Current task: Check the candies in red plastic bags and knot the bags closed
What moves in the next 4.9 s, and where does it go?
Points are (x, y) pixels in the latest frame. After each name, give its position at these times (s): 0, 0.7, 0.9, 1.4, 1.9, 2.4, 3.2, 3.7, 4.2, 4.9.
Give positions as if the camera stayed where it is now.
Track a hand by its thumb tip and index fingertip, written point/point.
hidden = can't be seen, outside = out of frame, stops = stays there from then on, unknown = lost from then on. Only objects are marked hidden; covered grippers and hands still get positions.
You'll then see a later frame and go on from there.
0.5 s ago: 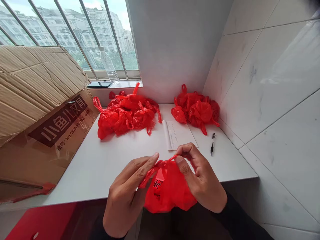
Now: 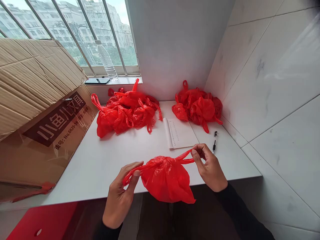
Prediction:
red plastic bag of candies: (167, 179) (172, 186) (156, 167) (101, 123) stops
red plastic bag of candies: (180, 111) (180, 111) (180, 111) (180, 111) (180, 111) (168, 147) (160, 167) (166, 167) (161, 170) (167, 171)
left hand: (139, 173)/(143, 164) (160, 185)/(167, 166) (141, 158)/(144, 155) (121, 116)/(108, 108) (138, 142)/(139, 137) (148, 149)/(150, 143) (141, 155)/(140, 154) (138, 155)/(138, 153) (150, 161)/(149, 161) (150, 165)/(147, 152)
right hand: (193, 152)/(192, 153) (190, 158)/(187, 160) (199, 161)/(195, 159) (196, 162)/(192, 161) (176, 118)/(177, 114) (168, 176)/(157, 168) (192, 157)/(188, 155) (201, 151)/(197, 152) (184, 168)/(177, 169) (184, 162)/(184, 145)

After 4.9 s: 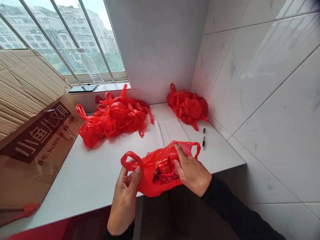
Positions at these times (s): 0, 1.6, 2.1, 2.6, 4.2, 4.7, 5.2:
red plastic bag of candies: (160, 171) (165, 170) (163, 179) (161, 176) (173, 205) (171, 204) (161, 186)
left hand: (141, 167)/(139, 156) (148, 175)/(139, 175) (148, 176)/(134, 163) (146, 173)/(134, 161) unknown

